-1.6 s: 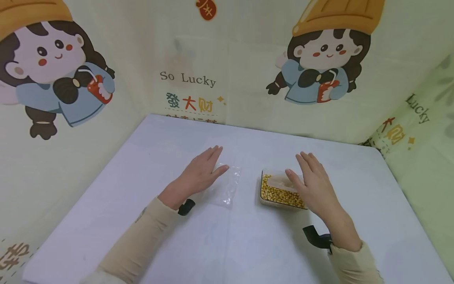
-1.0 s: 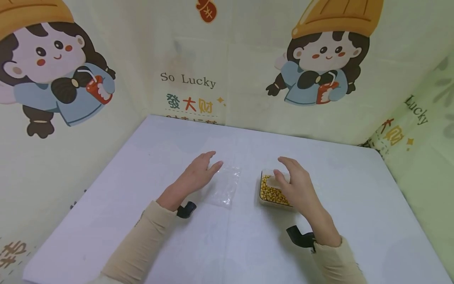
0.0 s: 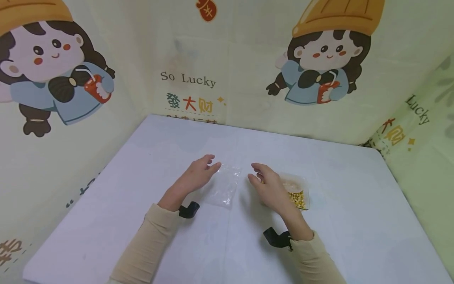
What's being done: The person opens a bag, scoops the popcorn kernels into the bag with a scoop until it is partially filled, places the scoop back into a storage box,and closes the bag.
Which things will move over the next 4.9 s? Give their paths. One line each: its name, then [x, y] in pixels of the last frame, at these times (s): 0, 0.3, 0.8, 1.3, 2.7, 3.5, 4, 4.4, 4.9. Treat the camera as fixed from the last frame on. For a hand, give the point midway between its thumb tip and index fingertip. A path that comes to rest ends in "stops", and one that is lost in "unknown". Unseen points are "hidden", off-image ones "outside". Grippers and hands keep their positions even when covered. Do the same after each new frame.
clear plastic zip bag: [224, 186] [224, 186] [224, 186] [224, 186] [227, 184] [231, 174] [233, 174] [235, 171] [239, 166]
left hand: [217, 161] [217, 163] [217, 165] [216, 165] [221, 165] [229, 155] [236, 159] [236, 168] [238, 166]
right hand: [251, 171] [244, 173] [237, 177] [233, 182] [237, 175] [248, 159] [246, 158] stops

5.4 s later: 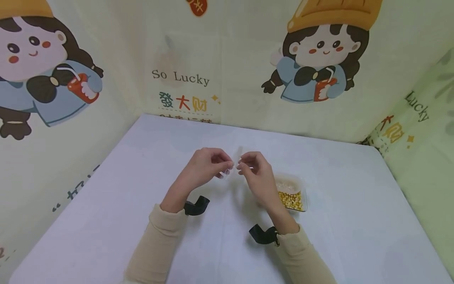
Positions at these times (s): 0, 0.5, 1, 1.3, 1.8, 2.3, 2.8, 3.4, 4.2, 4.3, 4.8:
clear plastic zip bag: [234, 166] [235, 168] [238, 171] [238, 170] [239, 167] [240, 168] [239, 169] [238, 173] [239, 174] stops
left hand: [232, 166] [237, 172] [240, 175] [240, 172] [240, 171] [239, 173] [239, 175] [233, 173] [230, 167] [236, 169] [250, 180]
right hand: [240, 162] [237, 164] [238, 166] [239, 168] [242, 167] [242, 170] [241, 173] [245, 174] [250, 171] stops

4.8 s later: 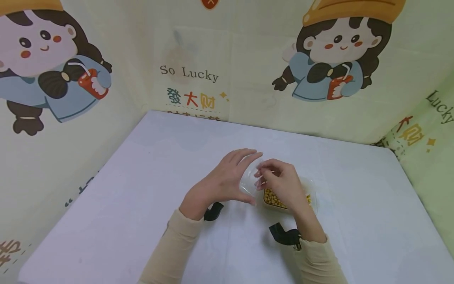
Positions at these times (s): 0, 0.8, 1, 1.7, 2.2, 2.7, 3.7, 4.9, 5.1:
clear plastic zip bag: [250, 177] [250, 176] [249, 175] [248, 172] [248, 173] [251, 178] [248, 177] [248, 185] [248, 187]
left hand: [259, 181] [252, 174] [246, 172] [239, 168] [234, 169] [260, 180] [254, 179] [254, 189] [254, 191]
right hand: [259, 170] [261, 169] [262, 169] [268, 167] [266, 169] [261, 171] [269, 170] [326, 172] [337, 171]

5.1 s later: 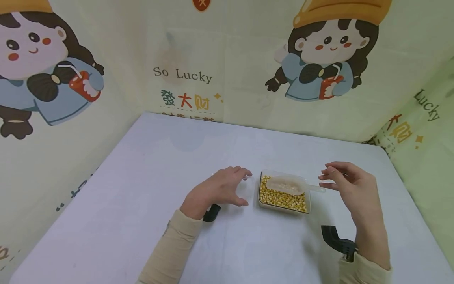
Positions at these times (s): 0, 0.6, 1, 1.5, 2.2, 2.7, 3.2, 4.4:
clear plastic zip bag: [243, 186] [245, 193] [245, 196] [246, 199] [247, 201] [245, 197] [243, 191] [243, 184]
left hand: [249, 191] [252, 198] [254, 202] [254, 205] [255, 207] [252, 201] [248, 194] [249, 186]
right hand: [328, 169] [333, 172] [324, 176] [319, 184] [311, 186] [307, 183] [309, 186] [320, 179]

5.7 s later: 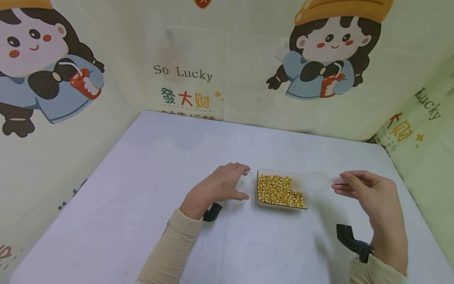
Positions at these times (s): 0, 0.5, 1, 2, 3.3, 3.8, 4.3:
translucent plastic scoop: [316, 183] [316, 183] [311, 184] [300, 185] [295, 185] stops
right hand: [344, 176] [343, 176] [335, 176] [319, 176] [315, 177] [313, 178] [310, 179]

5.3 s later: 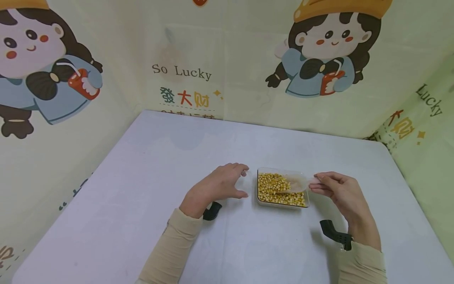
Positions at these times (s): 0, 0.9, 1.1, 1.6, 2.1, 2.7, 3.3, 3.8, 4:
translucent plastic scoop: [296, 185] [296, 182] [295, 182] [295, 180] [294, 179] [291, 177] stops

